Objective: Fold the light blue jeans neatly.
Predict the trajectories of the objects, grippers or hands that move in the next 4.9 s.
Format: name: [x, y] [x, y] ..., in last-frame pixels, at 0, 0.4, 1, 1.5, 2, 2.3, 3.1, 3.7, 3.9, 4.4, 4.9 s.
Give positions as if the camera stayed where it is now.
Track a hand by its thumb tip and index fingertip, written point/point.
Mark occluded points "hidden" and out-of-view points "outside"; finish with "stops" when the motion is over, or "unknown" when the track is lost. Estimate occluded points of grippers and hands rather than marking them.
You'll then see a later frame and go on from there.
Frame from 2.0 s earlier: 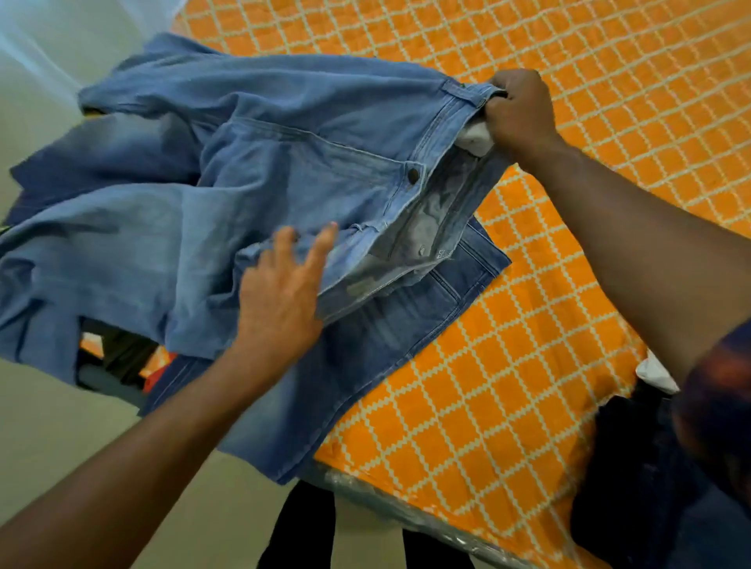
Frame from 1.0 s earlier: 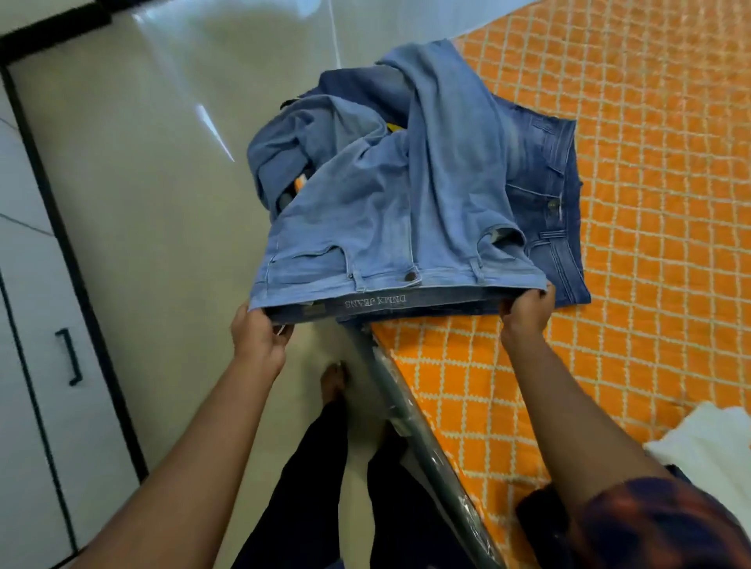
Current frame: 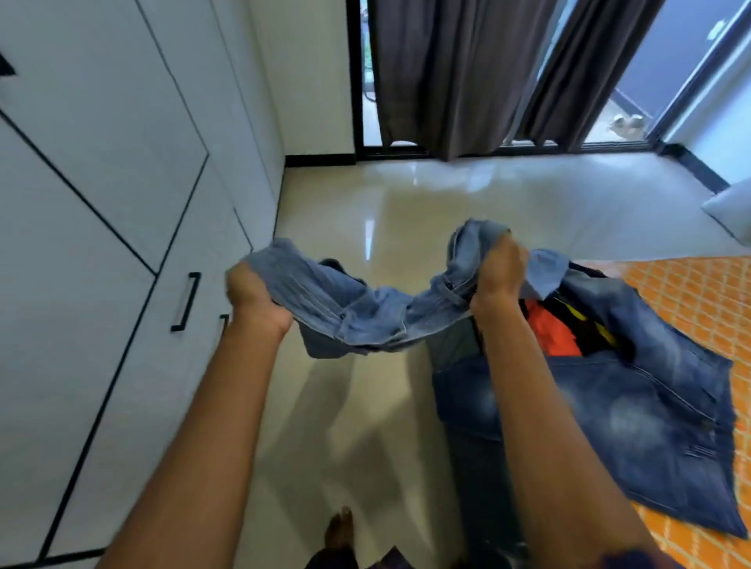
light blue jeans: [375, 314] [296, 310] [265, 342] [315, 327] [355, 280] [358, 257] [383, 252] [381, 213] [379, 220] [377, 167] [357, 211]
left hand: [282, 253]/[269, 260] [272, 209]/[288, 191] [202, 245]/[213, 234] [226, 260]/[232, 243] [239, 232]/[252, 233] [260, 164]/[266, 158] [339, 192]/[330, 171] [328, 135]/[341, 105] [326, 119]/[323, 98] [325, 57]/[327, 39] [318, 101]/[320, 77]
right hand: [492, 237]/[472, 235] [300, 201]/[308, 223] [247, 258]/[259, 230] [378, 252]/[376, 252] [397, 182]/[393, 188] [429, 152]/[425, 170] [460, 116]/[462, 127] [497, 99]/[504, 107] [469, 93]/[469, 103] [464, 27]/[456, 33] [409, 163]/[398, 157]

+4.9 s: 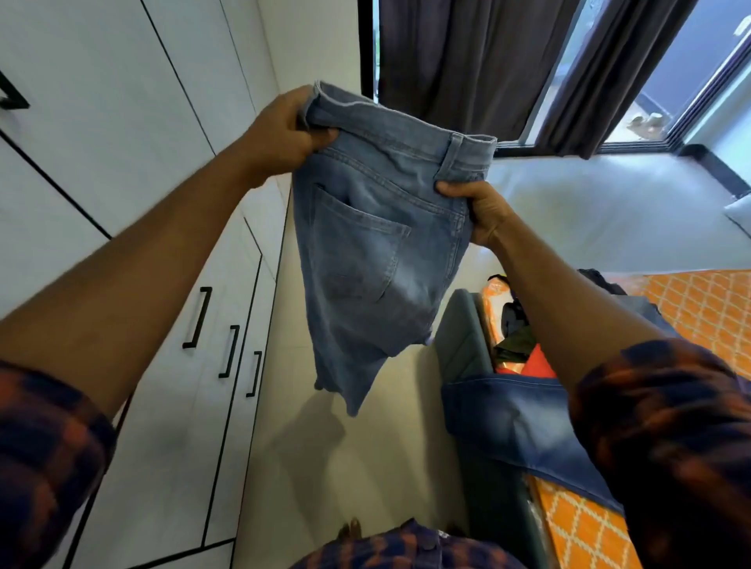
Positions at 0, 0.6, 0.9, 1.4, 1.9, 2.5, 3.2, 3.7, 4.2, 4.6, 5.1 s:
light blue jeans: [375, 246] [371, 258] [372, 232] [381, 243] [358, 333] [368, 380] [356, 395] [371, 394] [352, 403] [322, 413] [347, 387]
left hand: [337, 136]/[338, 110] [303, 166]/[301, 143] [307, 136]/[304, 113] [313, 168]/[321, 155] [311, 265]/[336, 280] [335, 355]/[349, 361] [319, 338]/[312, 341] [333, 362]/[349, 363] [351, 354]/[360, 368] [296, 352]/[305, 366] [297, 335]/[287, 356]
right hand: [431, 200]/[418, 188] [430, 167]/[434, 156] [442, 148]/[445, 140] [460, 176]/[448, 182] [419, 280]/[395, 289] [420, 341]/[431, 351] [426, 347]/[425, 332] [421, 338]/[421, 339] [411, 384]/[407, 392] [404, 367]/[400, 383] [438, 342]/[437, 370]

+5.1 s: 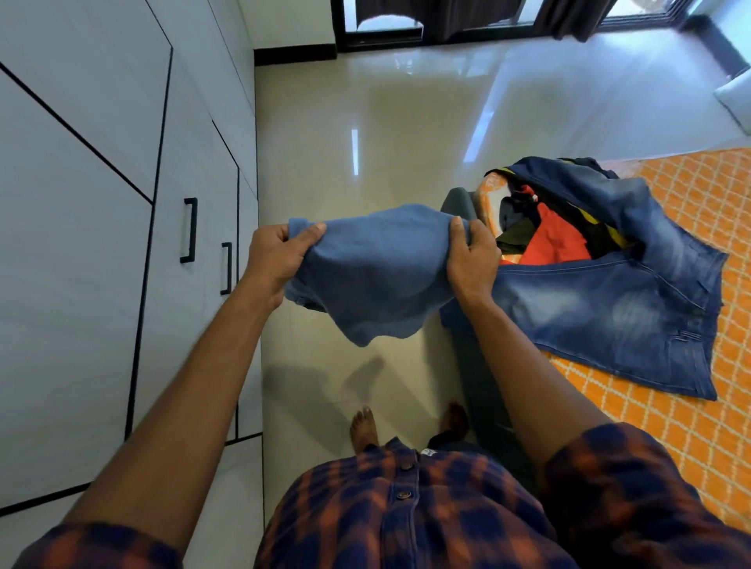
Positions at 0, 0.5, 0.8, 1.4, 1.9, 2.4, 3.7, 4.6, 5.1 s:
light blue jeans: [373, 270] [371, 300] [371, 295] [396, 305] [427, 305] [535, 205] [632, 319] [604, 319] [609, 351]
left hand: [319, 220]/[311, 242] [319, 244]/[301, 238] [322, 262]/[281, 227] [361, 271]/[353, 241] [374, 281]/[386, 264] [498, 97]/[478, 107] [606, 270]/[604, 270] [583, 333]/[558, 323] [596, 359]/[585, 357]
right hand: [461, 220]/[460, 249] [451, 237]/[446, 258] [447, 247]/[457, 226] [479, 255]/[470, 248] [501, 301]/[494, 273] [653, 93]/[641, 96] [711, 286]/[699, 280] [671, 340]/[682, 344] [652, 390]/[644, 384]

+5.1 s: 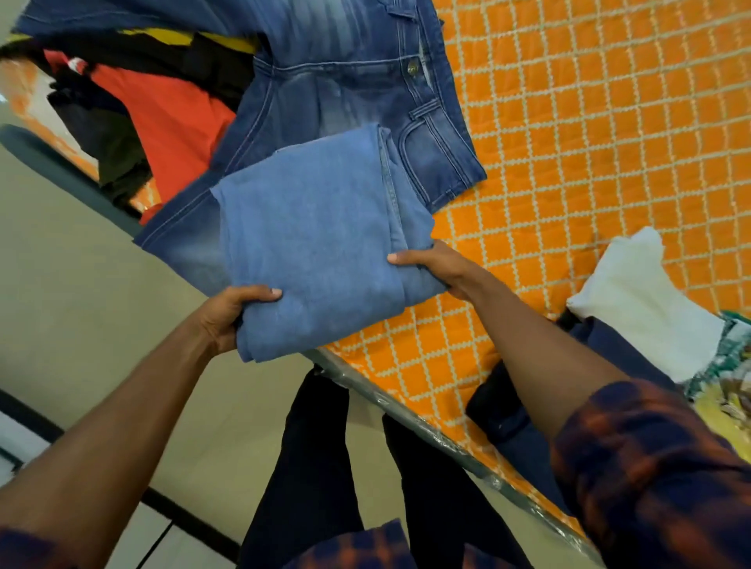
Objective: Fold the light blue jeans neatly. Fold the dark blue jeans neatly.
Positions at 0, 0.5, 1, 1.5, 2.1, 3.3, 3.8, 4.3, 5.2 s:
light blue jeans: [323, 241] [482, 221] [724, 182] [653, 194] [640, 199] stops
dark blue faded jeans: [329, 88] [329, 88] [329, 88] [329, 88] [329, 88] [257, 80] [275, 200] [274, 227] [270, 278]
left hand: [282, 297]/[290, 285] [460, 260]/[448, 224] [684, 182]/[681, 148] [589, 197]/[596, 162] [452, 181]/[475, 170] [368, 160]/[351, 139] [329, 341]/[339, 294] [339, 374]/[294, 351] [251, 443]/[236, 430]
right hand: [386, 260]/[387, 244] [538, 293]/[550, 255] [740, 256]/outside [687, 261]/[702, 251] [573, 210]/[578, 178] [314, 185]/[332, 148] [451, 245]/[476, 205] [408, 223]/[393, 182] [450, 276]/[428, 260]

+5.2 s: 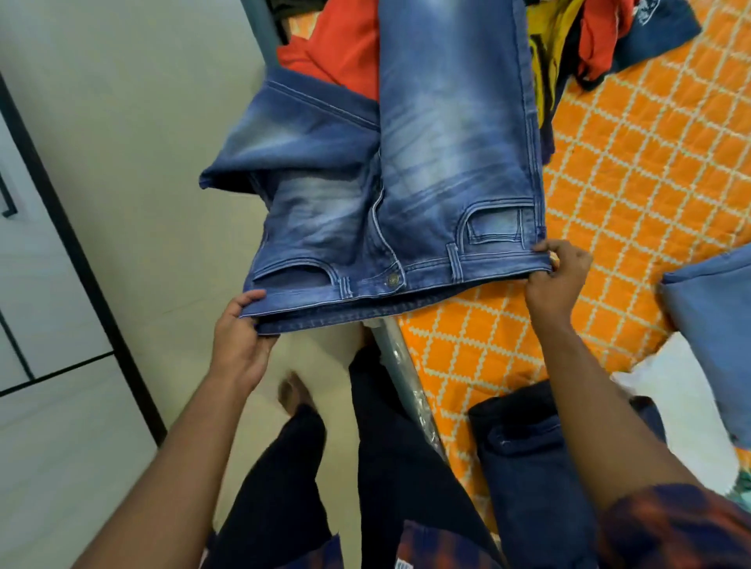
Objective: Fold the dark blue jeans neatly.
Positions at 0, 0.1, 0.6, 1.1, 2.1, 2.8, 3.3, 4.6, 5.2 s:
dark blue faded jeans: [387, 170] [386, 175] [395, 169] [183, 185] outside outside [46, 72] [64, 156] [42, 130]
left hand: [265, 315]/[262, 292] [269, 325]/[261, 294] [265, 276]/[274, 269] outside unknown
right hand: [542, 280]/[531, 252] [528, 277]/[518, 251] [509, 238]/[521, 228] unknown

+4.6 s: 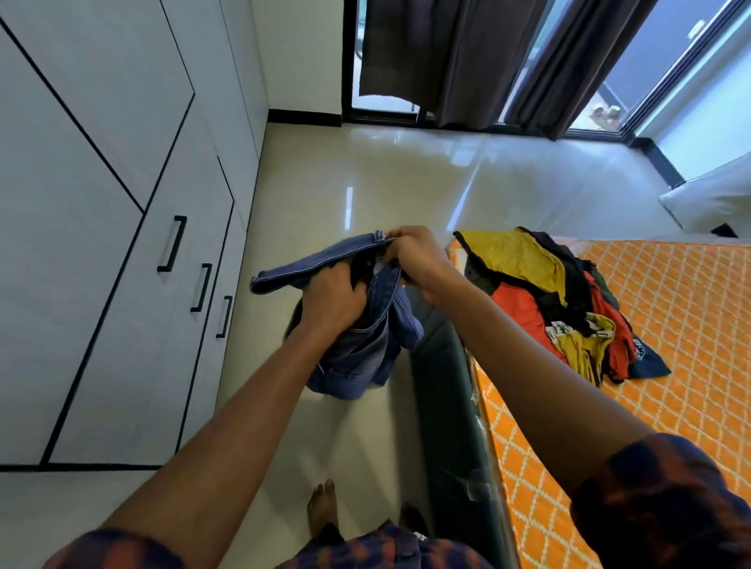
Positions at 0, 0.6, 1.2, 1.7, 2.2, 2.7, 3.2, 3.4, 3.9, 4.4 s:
dark blue faded jeans: [358, 334] [371, 322] [361, 329] [382, 286] [392, 317] [408, 326] [415, 330] [420, 332] [377, 322] [349, 273]
left hand: [364, 277]/[354, 269] [394, 266]/[384, 276] [389, 258]/[392, 264] [424, 349]/[381, 278] [330, 327]/[331, 290] [354, 321]/[360, 311] [380, 283]/[396, 262] [380, 269]/[393, 249] [340, 224]/[354, 223] [292, 177]/[302, 165]
right hand: [393, 260]/[379, 252] [416, 233]/[407, 241] [375, 238]/[380, 259] [432, 243]/[426, 252] [454, 251]/[444, 266] [481, 256]/[465, 270] [515, 266]/[484, 282] [521, 264]/[506, 262] [455, 289]/[444, 261] [420, 201]/[414, 192]

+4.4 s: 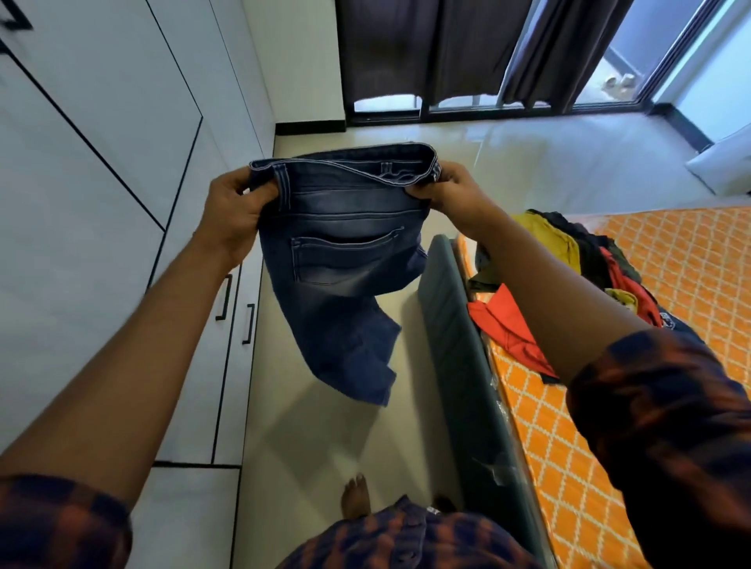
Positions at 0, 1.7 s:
dark blue faded jeans: [346, 264] [352, 284]
left hand: [283, 180]/[292, 168] [294, 284]/[327, 290]
right hand: [407, 190]/[401, 182] [428, 267]/[403, 284]

